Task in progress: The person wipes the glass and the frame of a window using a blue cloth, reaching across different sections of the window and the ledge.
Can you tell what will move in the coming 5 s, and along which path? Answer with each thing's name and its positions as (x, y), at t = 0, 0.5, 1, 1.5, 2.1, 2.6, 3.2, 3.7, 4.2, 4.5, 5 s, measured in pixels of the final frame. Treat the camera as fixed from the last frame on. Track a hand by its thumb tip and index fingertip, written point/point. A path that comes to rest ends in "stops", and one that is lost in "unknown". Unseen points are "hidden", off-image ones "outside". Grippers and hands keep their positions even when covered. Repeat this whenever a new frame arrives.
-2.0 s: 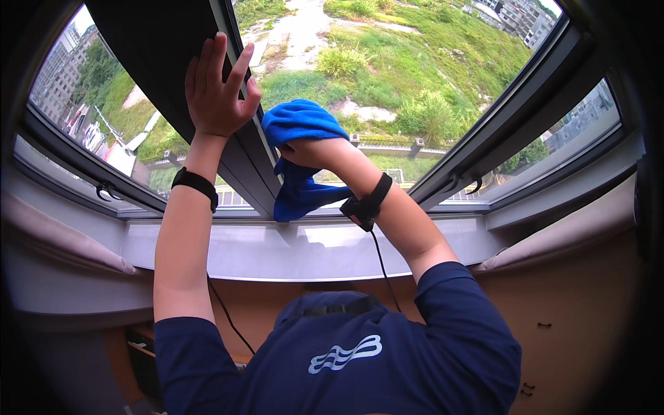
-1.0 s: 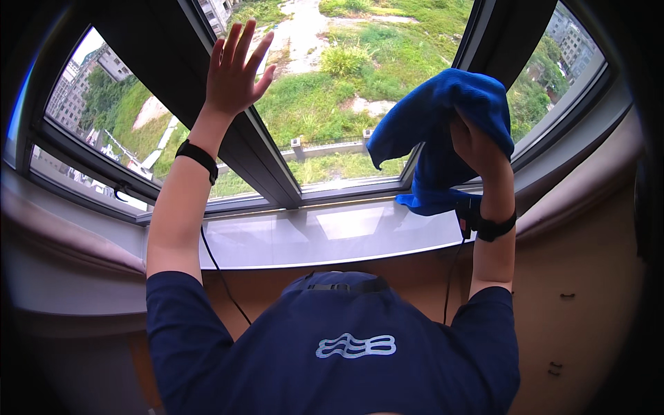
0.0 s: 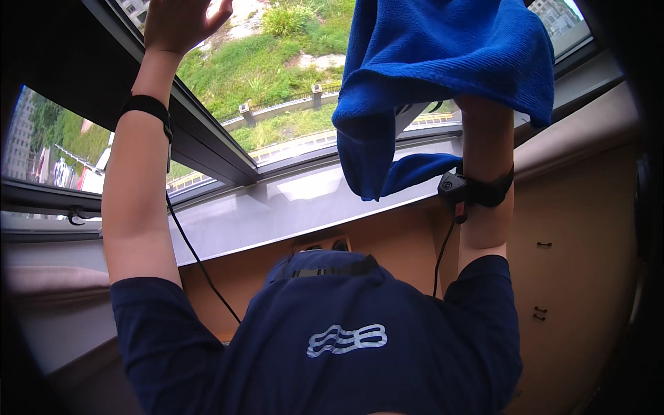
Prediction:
blue cloth: (436, 57) (491, 150) (497, 188) (438, 170) (418, 88) (415, 27) (277, 57) (283, 46) (316, 69) (402, 50) (255, 94)
left hand: outside (404, 207)/(419, 194) (442, 211)/(451, 207) (423, 192)/(420, 182) (228, 45)/(240, 7) (201, 50)/(223, 20) (188, 45)/(185, 21) (192, 49)/(193, 19) (195, 50)/(185, 15) (199, 53)/(186, 19) (197, 54)/(186, 21)
right hand: (454, 40)/(482, 13) (557, 140)/(537, 88) (572, 202)/(567, 165) (431, 192)/(422, 154) (430, 79)/(431, 68) (394, 12)/outside (300, 48)/(295, 23) (265, 51)/(265, 29) (330, 54)/(333, 33) (367, 39)/(390, 26) (246, 102)/(244, 81)

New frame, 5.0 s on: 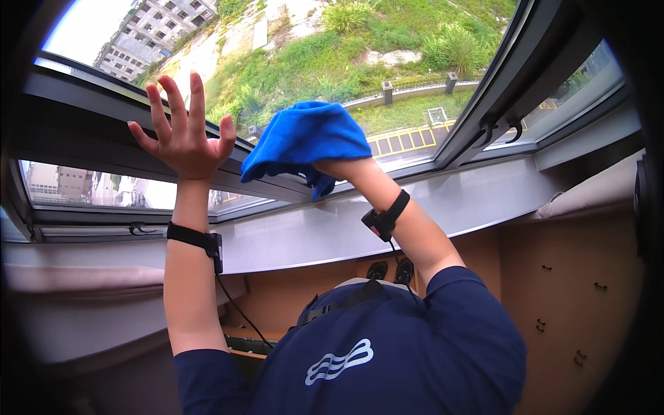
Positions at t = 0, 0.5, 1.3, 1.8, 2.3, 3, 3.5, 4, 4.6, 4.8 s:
blue cloth: (306, 137) (374, 117) (408, 107) (355, 142) (383, 134) (448, 146) (333, 187) (411, 174) (373, 181) (422, 166)
left hand: (224, 110)/(200, 73) (223, 97)/(210, 57) (243, 106)/(214, 63) (236, 106)/(216, 65) (277, 114)/(286, 82) (346, 140)/(366, 128) (339, 141)/(357, 126) (339, 138)/(359, 127) (343, 147)/(353, 132) (334, 150)/(344, 136)
right hand: (297, 147)/(291, 121) (316, 132)/(328, 99) (371, 99)/(372, 95) (345, 138)/(331, 119) (342, 139)/(347, 117) (450, 126)/(453, 122) (326, 176)/(330, 175) (416, 160)/(411, 163) (391, 165)/(386, 164) (443, 147)/(437, 146)

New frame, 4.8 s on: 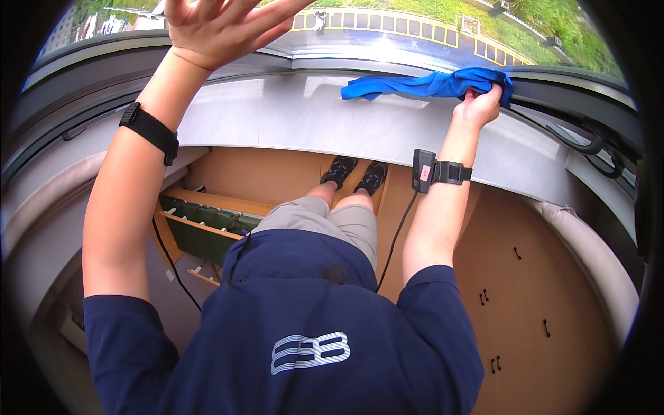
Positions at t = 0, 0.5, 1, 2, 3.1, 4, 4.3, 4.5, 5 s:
blue cloth: (451, 84) (299, 72) (458, 88) (446, 69) (385, 254) (319, 329) (386, 242) (496, 305) hidden
left hand: (282, 13)/outside (300, 12)/outside (288, 4)/outside (308, 11)/outside (297, 30)/(342, 3) (308, 351)/(338, 346) (420, 234)/(446, 227) (544, 333)/(557, 319) unknown
right hand: (496, 79)/(489, 72) (255, 58)/(255, 55) (490, 88)/(486, 73) (454, 46)/(434, 51) (372, 249)/(383, 240) (374, 320)/(342, 277) (430, 265)/(435, 233) (539, 307)/(541, 287) unknown

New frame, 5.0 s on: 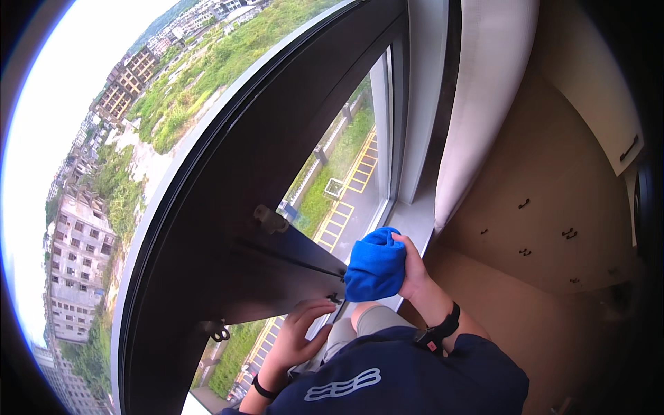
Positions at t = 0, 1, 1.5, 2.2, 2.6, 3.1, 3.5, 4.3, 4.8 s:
blue cloth: (373, 266) (407, 162) (406, 73) (367, 141) (411, 73) (349, 172) (373, 130) (326, 229) (400, 92)
left hand: (330, 328)/(334, 310) (365, 267)/(370, 242) (370, 207)/(364, 190) (358, 227)/(352, 225) (311, 233)/(319, 240) (306, 240)/(302, 237) (303, 244)/(308, 244) (297, 237)/(302, 238) (296, 238)/(307, 243)
right hand: (398, 235)/(377, 239) (438, 146)/(422, 140) (405, 51)/(404, 41) (360, 174)/(347, 146) (407, 55)/(407, 50) (355, 200)/(335, 182) (368, 144)/(364, 129) (343, 244)/(328, 236) (395, 64)/(385, 64)

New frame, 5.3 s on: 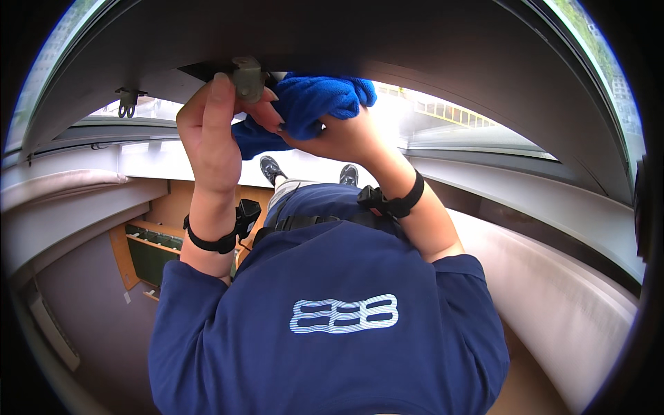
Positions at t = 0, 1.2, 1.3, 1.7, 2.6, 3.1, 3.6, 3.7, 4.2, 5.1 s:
blue cloth: (313, 102) (402, 132) (463, 149) (474, 134) (517, 158) (365, 109) (488, 146) (421, 116) (446, 142) (374, 118)
left hand: (221, 87)/(262, 94) (259, 99)/(274, 104) (259, 104)/(270, 108) (274, 116)/(275, 115) (269, 110)/(278, 113) (280, 122)/(282, 128) (282, 110)/(289, 114) (283, 108)/(293, 110) (254, 126)/(279, 129) (259, 169)/(256, 162)
right hand: (287, 128)/(296, 115) (431, 128)/(449, 124) (514, 144)/(521, 137) (455, 128)/(466, 124) (529, 148)/(536, 140) (351, 122)/(361, 111) (459, 141)/(462, 134) (376, 128)/(384, 125) (504, 143)/(510, 135) (399, 126)/(406, 113)

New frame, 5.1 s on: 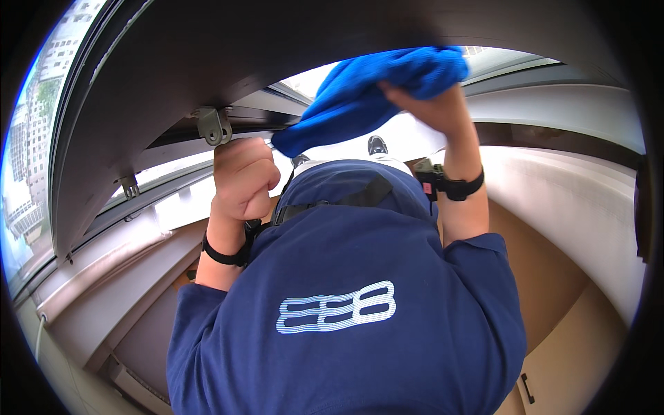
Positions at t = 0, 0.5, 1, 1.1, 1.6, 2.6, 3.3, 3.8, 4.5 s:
blue cloth: (368, 88) (462, 69) (419, 86) (495, 77) (335, 77) (336, 78) (523, 67) (376, 104) (567, 115)
left hand: (271, 186)/(264, 181) (330, 180)/(342, 177) (271, 91)/(214, 37) (279, 91)/(206, 32) (268, 84)/(188, 34) (284, 81)/(234, 22) (302, 76)/(266, 8) (293, 138)/(289, 114) (285, 128)/(237, 136)
right hand: (397, 86)/(398, 70) (462, 68)/(461, 50) (467, 71)/(472, 51) (550, 70)/(550, 50) (307, 116)/(316, 109) (299, 113)/(291, 102) (504, 55)/(509, 46) (393, 100)/(390, 90) (593, 126)/(594, 117)

